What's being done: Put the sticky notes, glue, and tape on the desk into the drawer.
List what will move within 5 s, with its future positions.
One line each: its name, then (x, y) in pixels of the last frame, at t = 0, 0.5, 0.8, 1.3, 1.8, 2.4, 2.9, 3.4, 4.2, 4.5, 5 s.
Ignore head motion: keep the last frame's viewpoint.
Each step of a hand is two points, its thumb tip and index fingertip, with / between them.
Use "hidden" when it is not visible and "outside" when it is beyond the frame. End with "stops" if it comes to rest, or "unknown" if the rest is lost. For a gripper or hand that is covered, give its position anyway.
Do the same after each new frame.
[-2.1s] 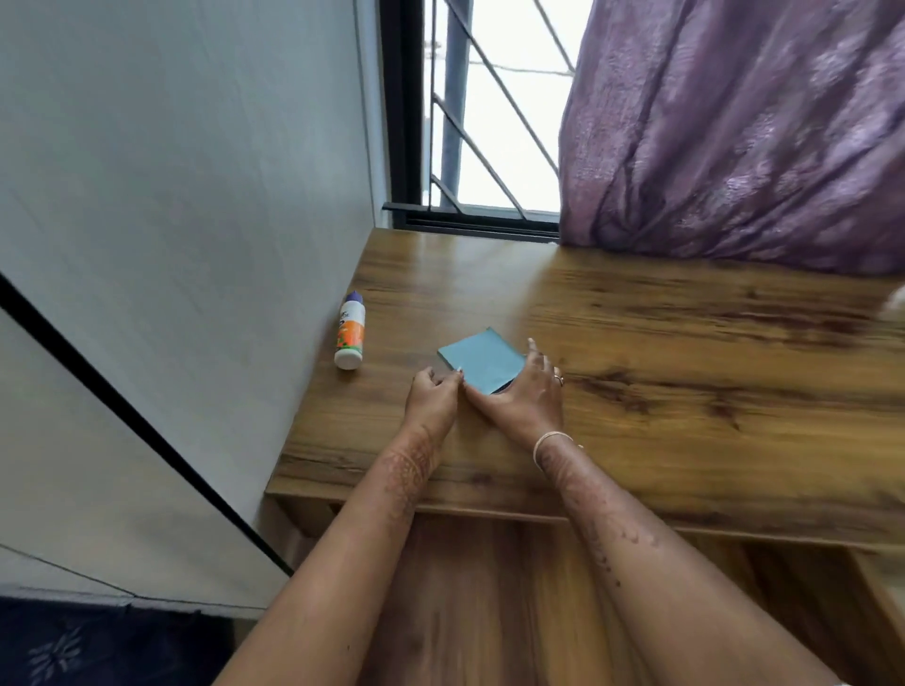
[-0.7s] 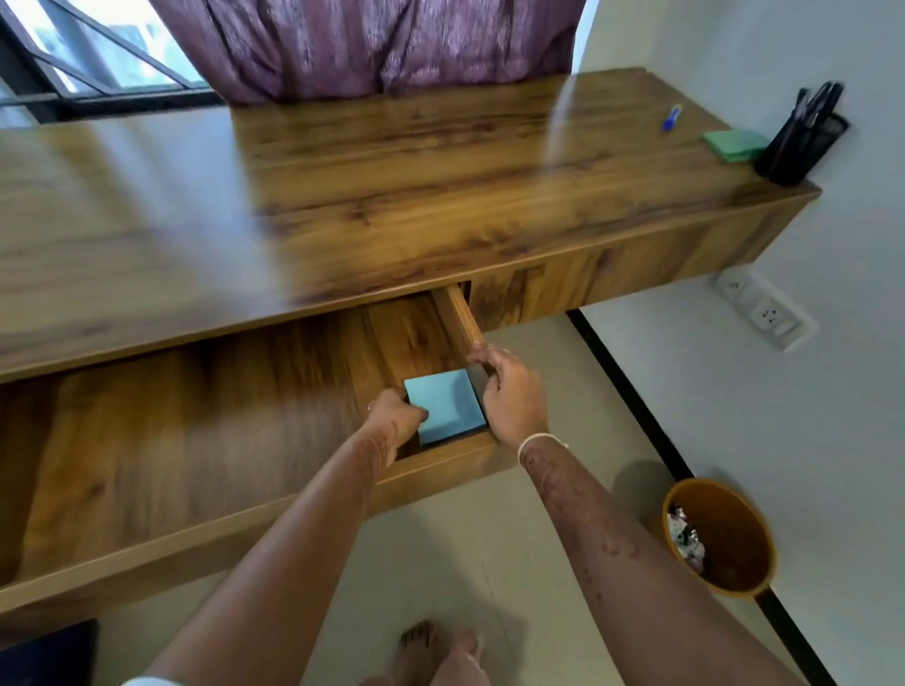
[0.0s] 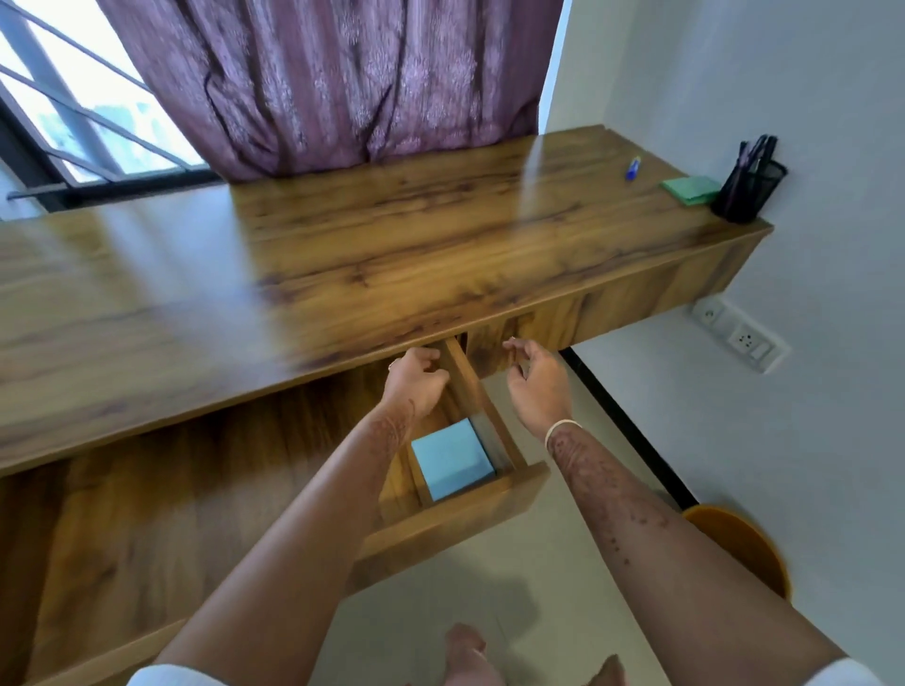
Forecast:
green sticky note pad: (692, 188) (692, 188) (692, 188) (675, 183) (674, 185) (652, 192) (569, 218) (456, 342) (446, 456) (451, 458) (457, 456)
left hand: (443, 371)/(436, 349) (571, 241)/(575, 230) (620, 215)/(623, 210) (635, 215)/(627, 207) (639, 211)/(627, 201) (628, 181)/(621, 192) (560, 208)/(555, 218) (419, 333)/(422, 331) (410, 455)/(407, 451) (419, 471)/(416, 460) (425, 475)/(412, 462)
right hand: (513, 367)/(504, 343) (613, 243)/(609, 228) (661, 203)/(665, 186) (666, 190)/(691, 172) (662, 190)/(689, 175) (631, 184)/(660, 171) (550, 193)/(560, 198) (474, 319)/(464, 307) (481, 407)/(463, 400) stops

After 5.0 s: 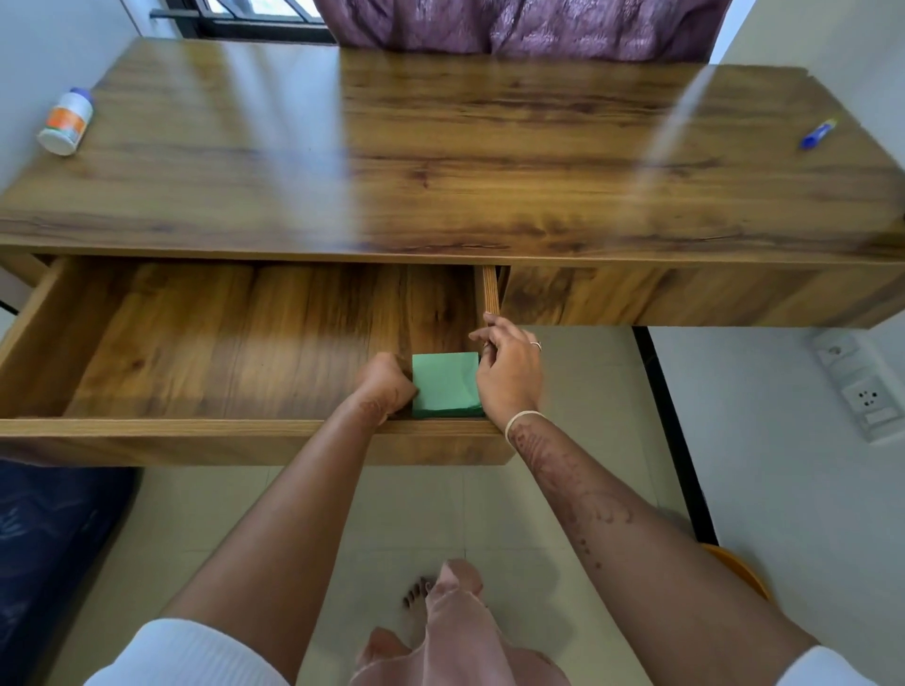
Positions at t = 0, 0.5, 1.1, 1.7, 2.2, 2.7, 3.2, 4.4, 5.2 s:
white and orange glue bottle: (66, 122) (66, 122) (66, 122) (57, 108) (89, 109) (261, 113) (600, 152) (764, 90) (748, 110)
blue and yellow glue stick: (817, 134) (817, 134) (817, 134) (817, 134) (817, 134) (817, 134) (817, 134) (817, 133) (777, 148)
left hand: (415, 390)/(410, 374) (368, 356)/(350, 335) (125, 219)/(117, 204) (75, 128)/(52, 111) (96, 119)/(86, 120) (283, 119)/(284, 137) (617, 173)/(590, 174) (769, 87)/(749, 116) (736, 100)/(728, 133)
right hand: (489, 344)/(471, 336) (462, 333)/(455, 306) (230, 211)/(218, 177) (199, 176)/(215, 162) (203, 176)/(215, 163) (333, 145)/(323, 139) (659, 172)/(656, 167) (825, 124)/(850, 110) (776, 140)/(787, 131)

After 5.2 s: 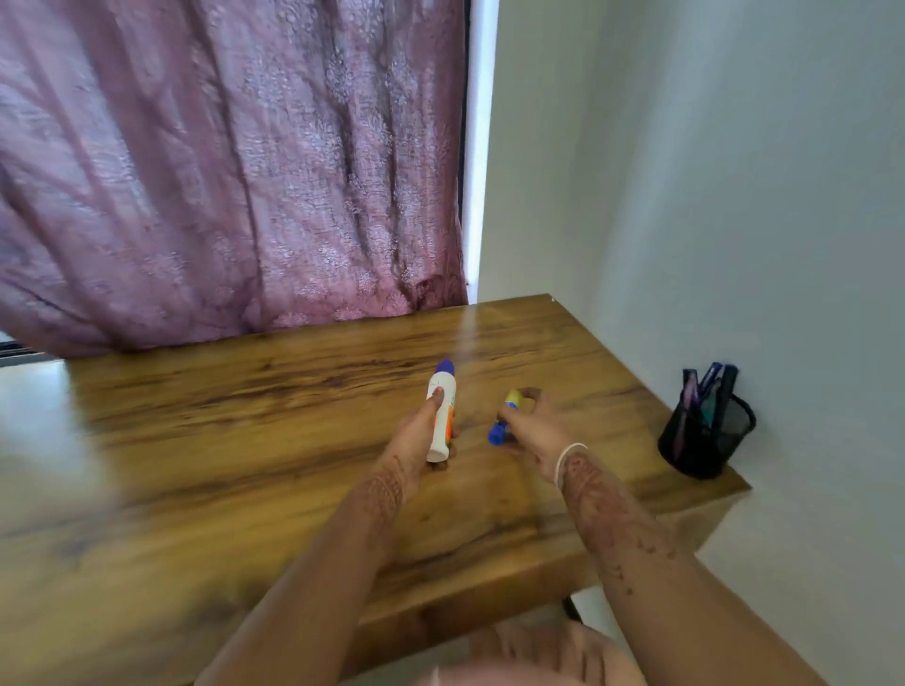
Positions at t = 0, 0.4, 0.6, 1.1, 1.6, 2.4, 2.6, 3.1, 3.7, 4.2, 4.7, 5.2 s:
white and orange glue bottle: (441, 412) (271, 629) outside outside outside outside stops
blue and yellow glue stick: (505, 419) (363, 587) outside outside outside outside stops
left hand: (441, 389)/(453, 413) (285, 559)/(317, 582) outside outside outside outside outside unknown
right hand: (499, 413)/(512, 395) (372, 546)/(394, 519) (245, 654)/(274, 613) outside outside outside outside unknown

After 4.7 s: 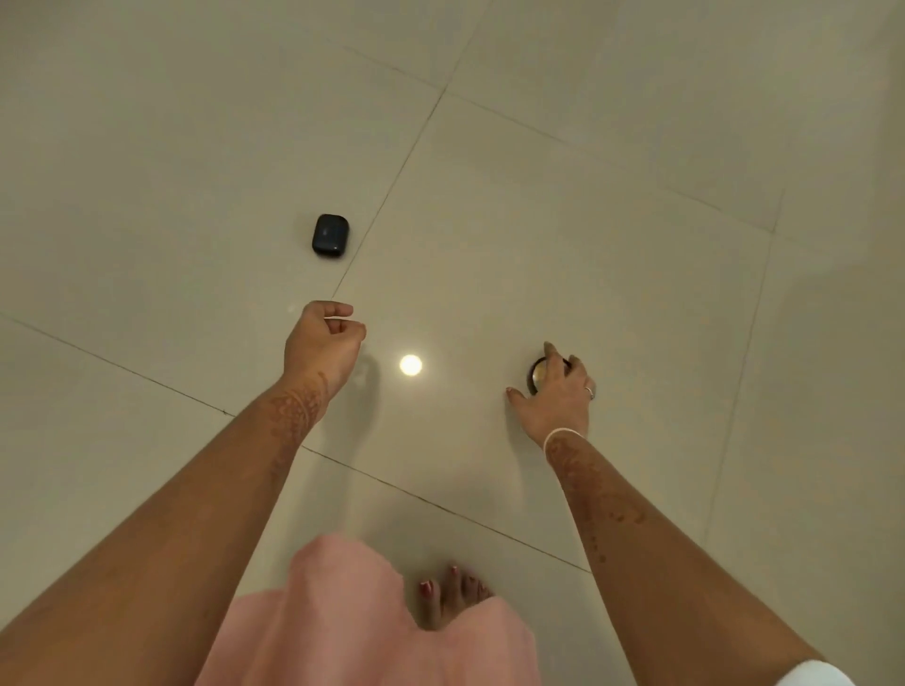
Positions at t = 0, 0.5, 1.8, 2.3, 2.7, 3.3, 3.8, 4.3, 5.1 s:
small black earbud case: (330, 235) (330, 235) outside hidden hidden hidden hidden hidden hidden
round black case with multicolored top: (547, 376) (507, 315) (213, 62) hidden hidden hidden hidden hidden hidden
left hand: (355, 324)/(349, 308) (322, 273)/(316, 250) (55, 58)/(13, 19) unknown
right hand: (513, 390)/(552, 346) (484, 322)/(509, 286) (152, 112)/(221, 0) unknown

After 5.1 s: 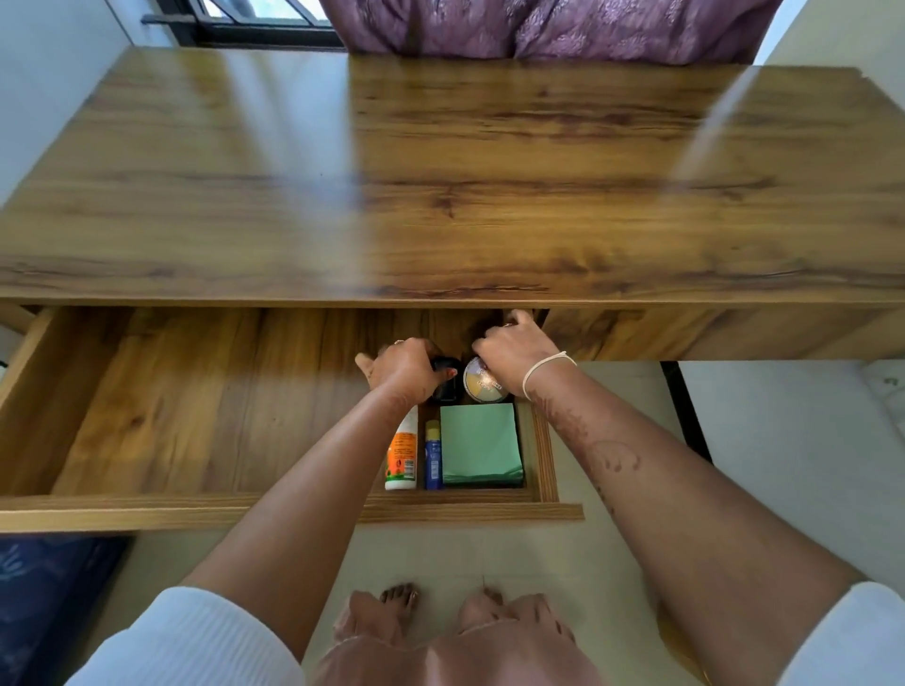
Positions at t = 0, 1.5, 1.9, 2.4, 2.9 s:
small black earbud case: (445, 379) (418, 394) (418, 394) hidden hidden
round black case with multicolored top: (485, 379) (453, 404) (453, 404) hidden hidden
wooden desk drawer: (276, 417) (278, 412) (287, 387) (313, 337) (312, 331)
left hand: (451, 362)/(436, 360) (273, 557)/(276, 543) (282, 469)/(284, 445) (334, 325)/(329, 258) (332, 310)/(346, 266)
right hand: (501, 360)/(485, 352) (376, 538)/(362, 514) (395, 468)/(378, 449) (421, 313)/(393, 257) (430, 317)/(401, 269)

